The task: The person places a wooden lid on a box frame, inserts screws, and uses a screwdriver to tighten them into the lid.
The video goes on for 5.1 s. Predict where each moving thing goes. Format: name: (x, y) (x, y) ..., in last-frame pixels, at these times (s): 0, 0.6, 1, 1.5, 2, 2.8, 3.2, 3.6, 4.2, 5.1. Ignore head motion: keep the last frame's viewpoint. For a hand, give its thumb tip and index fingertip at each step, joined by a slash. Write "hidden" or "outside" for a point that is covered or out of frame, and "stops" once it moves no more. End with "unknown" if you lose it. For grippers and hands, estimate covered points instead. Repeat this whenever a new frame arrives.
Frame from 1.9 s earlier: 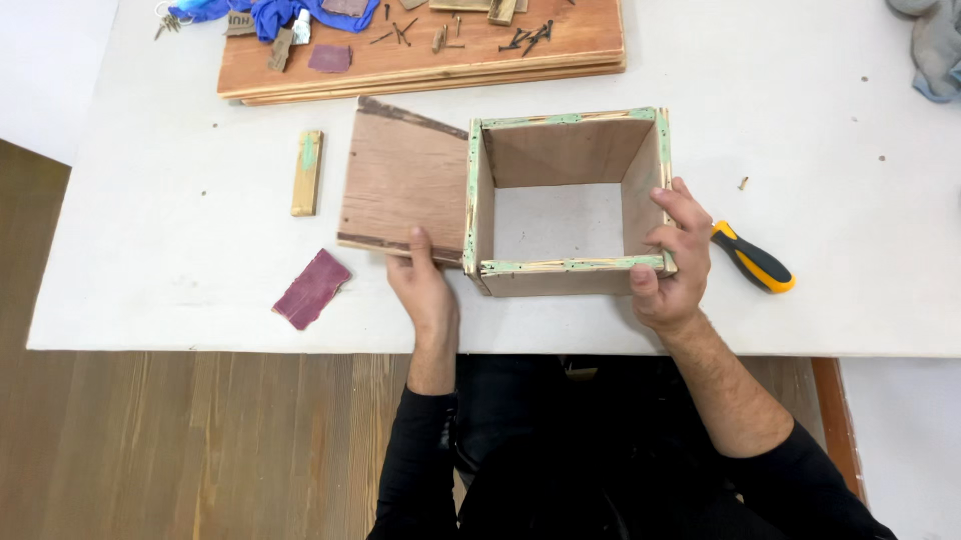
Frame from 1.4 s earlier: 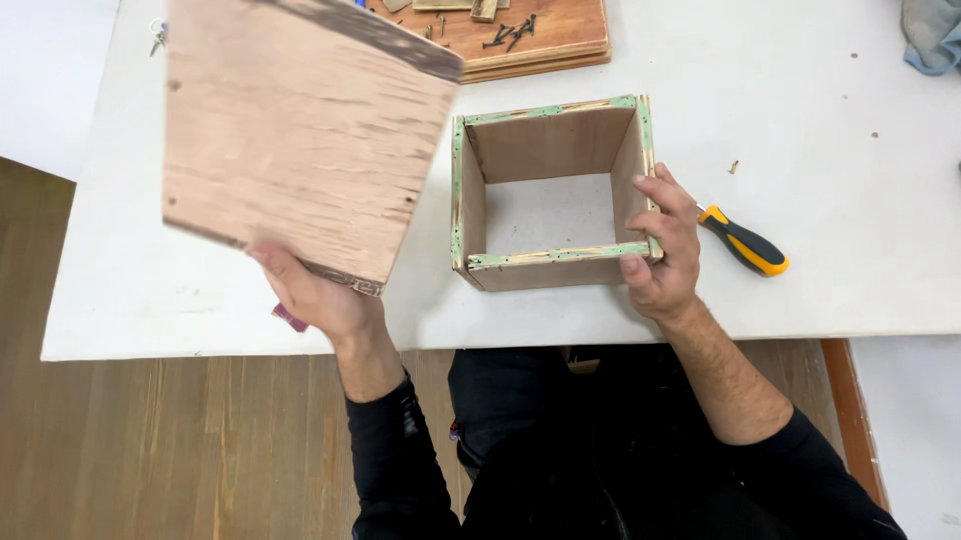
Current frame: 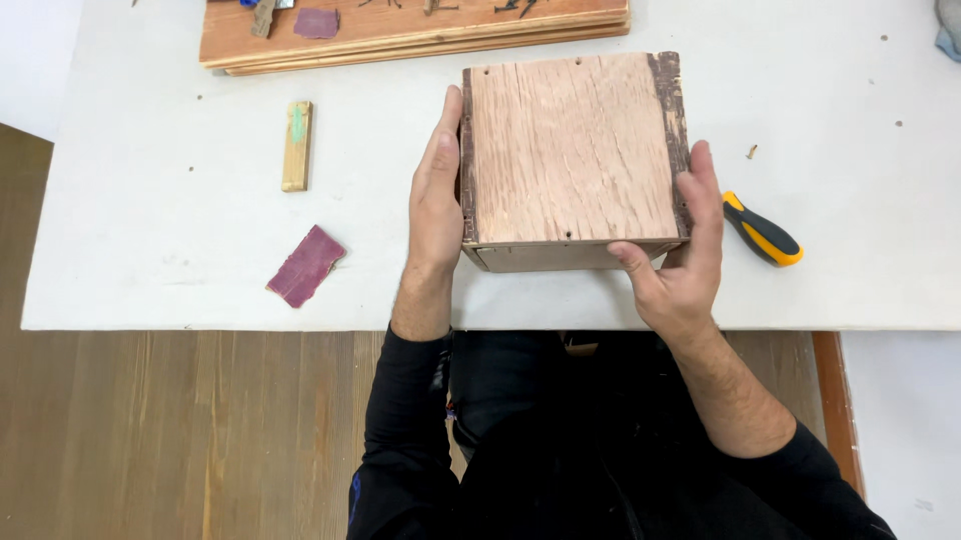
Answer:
left hand: (447, 134)/(455, 95) (440, 210)/(449, 146) (449, 235)/(451, 170) (398, 204)/(456, 120) (447, 89)/(469, 78) (453, 90)/(476, 84) stops
right hand: (618, 245)/(685, 173) (675, 239)/(704, 167) (673, 245)/(707, 170) (773, 202)/(691, 115) (684, 61)/(658, 63) (686, 61)/(658, 68) (687, 60)/(664, 69) (688, 58)/(663, 70) (687, 62)/(668, 72) (687, 62)/(669, 82)

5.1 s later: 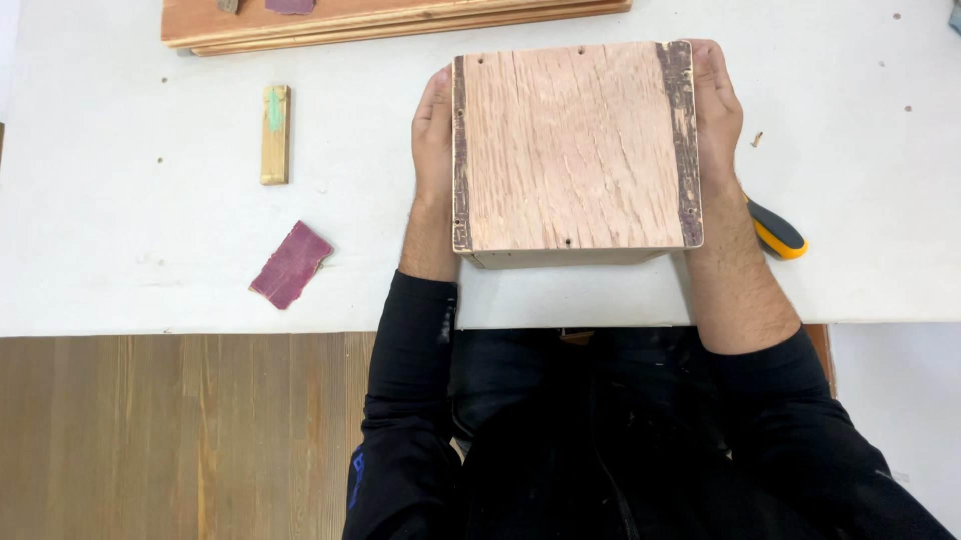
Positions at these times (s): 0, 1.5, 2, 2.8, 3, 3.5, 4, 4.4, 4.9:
left hand: (444, 77)/(472, 69) (443, 76)/(468, 58) (444, 75)/(469, 58) (443, 76)/(468, 60) (444, 76)/(470, 60) (443, 6)/outside outside outside (676, 160)/(693, 147)
right hand: (700, 46)/(679, 67) (677, 252)/(704, 178) (683, 246)/(709, 176) (679, 249)/(709, 175) (678, 248)/(706, 176) (689, 246)/(697, 209) (674, 246)/(673, 219) (671, 247)/(670, 223) (673, 247)/(669, 227)

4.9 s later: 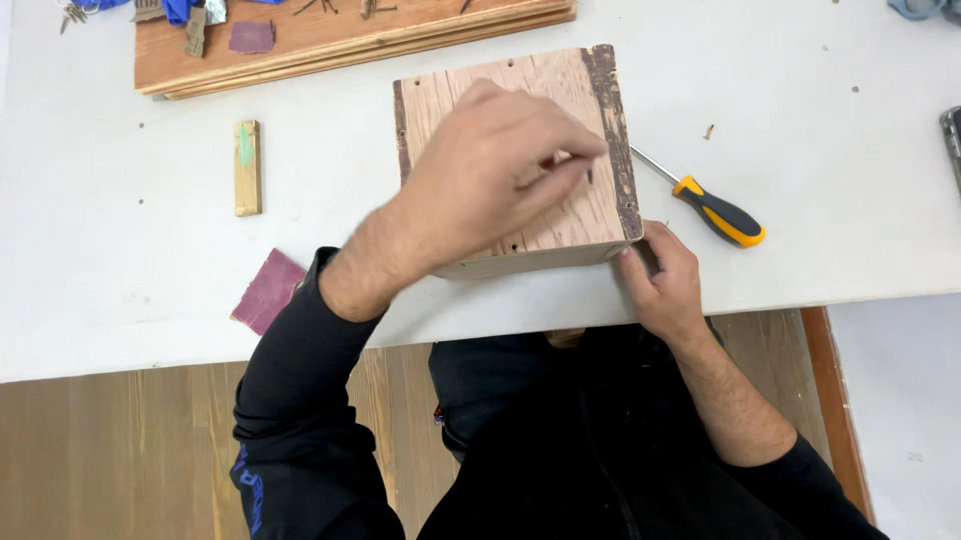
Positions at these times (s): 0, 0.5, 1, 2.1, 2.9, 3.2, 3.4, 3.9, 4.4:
dark metal screw: (589, 174) hidden hidden (623, 198) stops
left hand: (589, 168)/(600, 155) (633, 188)/(627, 191) (633, 211)/(626, 208) (612, 160)/(623, 109) (617, 19)/(593, 54) (634, 53)/(584, 65) (611, 61)/(580, 71) (605, 60)/(588, 76) (612, 53)/(590, 68)
right hand: (625, 247)/(621, 228) (625, 249)/(621, 228) (622, 249)/(618, 231) (686, 223)/(718, 185) (716, 232)/(717, 194) (716, 228)/(713, 193) (715, 227)/(712, 193) (722, 211)/(732, 185) (616, 246)/(629, 216)

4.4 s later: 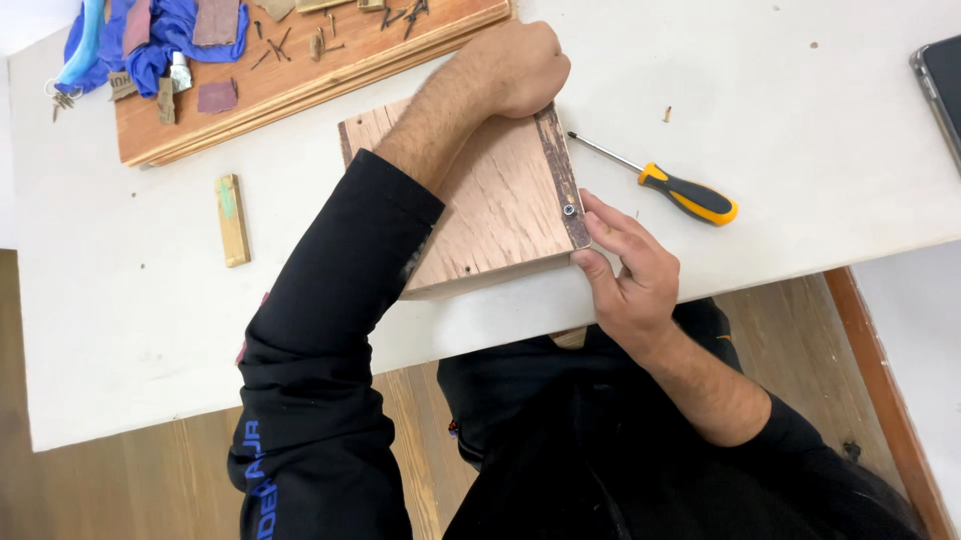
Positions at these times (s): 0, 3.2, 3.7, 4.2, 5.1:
right hand: (576, 252)/(585, 220) (579, 209)/(576, 177) (581, 204)/(578, 199) (578, 206)/(562, 208) (560, 207)/(593, 206)

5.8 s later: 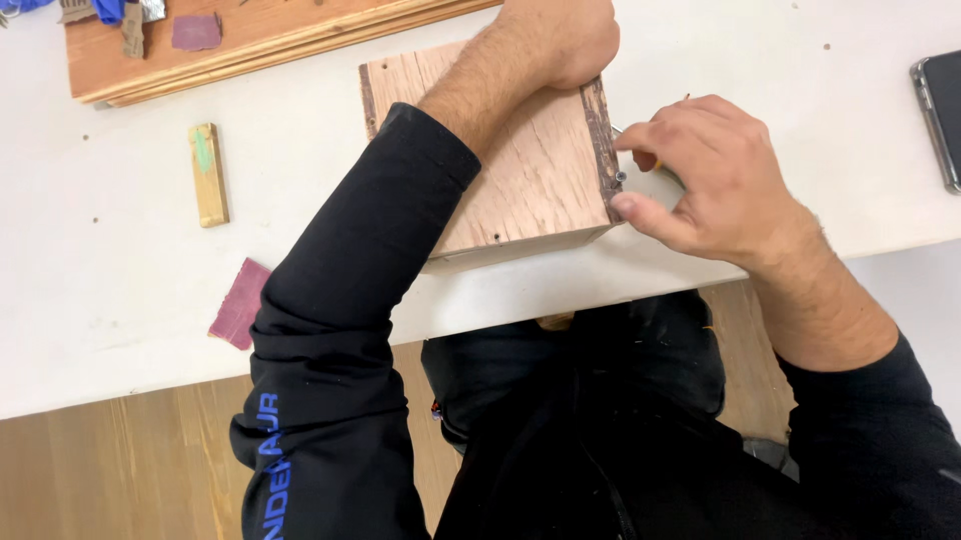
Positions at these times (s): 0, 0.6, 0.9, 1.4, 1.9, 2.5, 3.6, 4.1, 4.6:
right hand: (616, 192)/(621, 149) (602, 175)/(632, 176) (585, 187)/(644, 184) (602, 180)/(637, 179) (610, 177)/(633, 179) (586, 190)/(639, 178) (619, 188)/(624, 179) (615, 178)/(640, 179) (595, 188)/(635, 174)

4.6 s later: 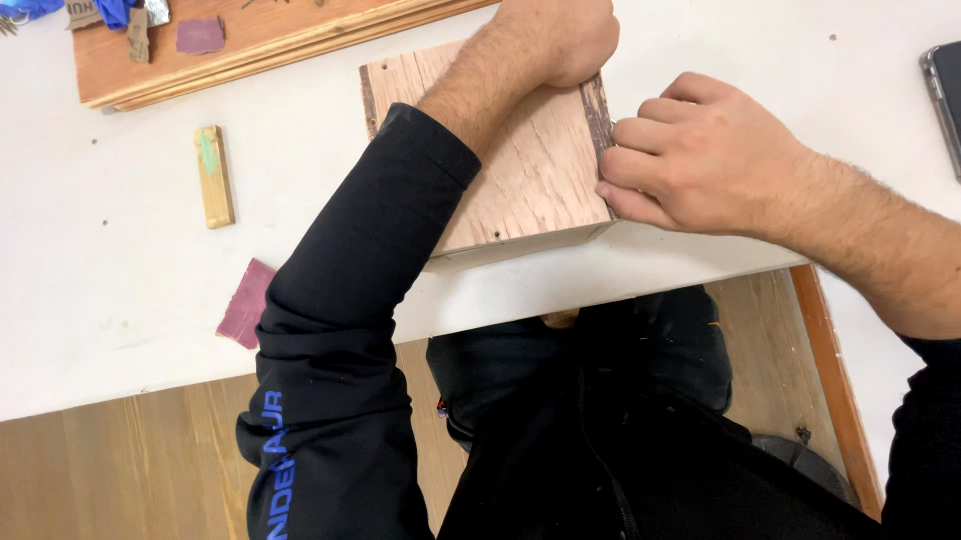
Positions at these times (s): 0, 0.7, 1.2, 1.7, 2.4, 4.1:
yellow and black screwdriver: hidden hidden (676, 157) (703, 167) (837, 52) (723, 43)
left hand: (594, 24)/(579, 41) (591, 26)/(585, 49) (586, 32)/(581, 50) (595, 18)/(584, 36) (597, 12)/(585, 21) (601, 19)/(596, 28)
right hand: (597, 183)/(638, 169) (601, 195)/(641, 175) (674, 180)/(676, 115) (708, 208)/(721, 157) outside (775, 61)/outside

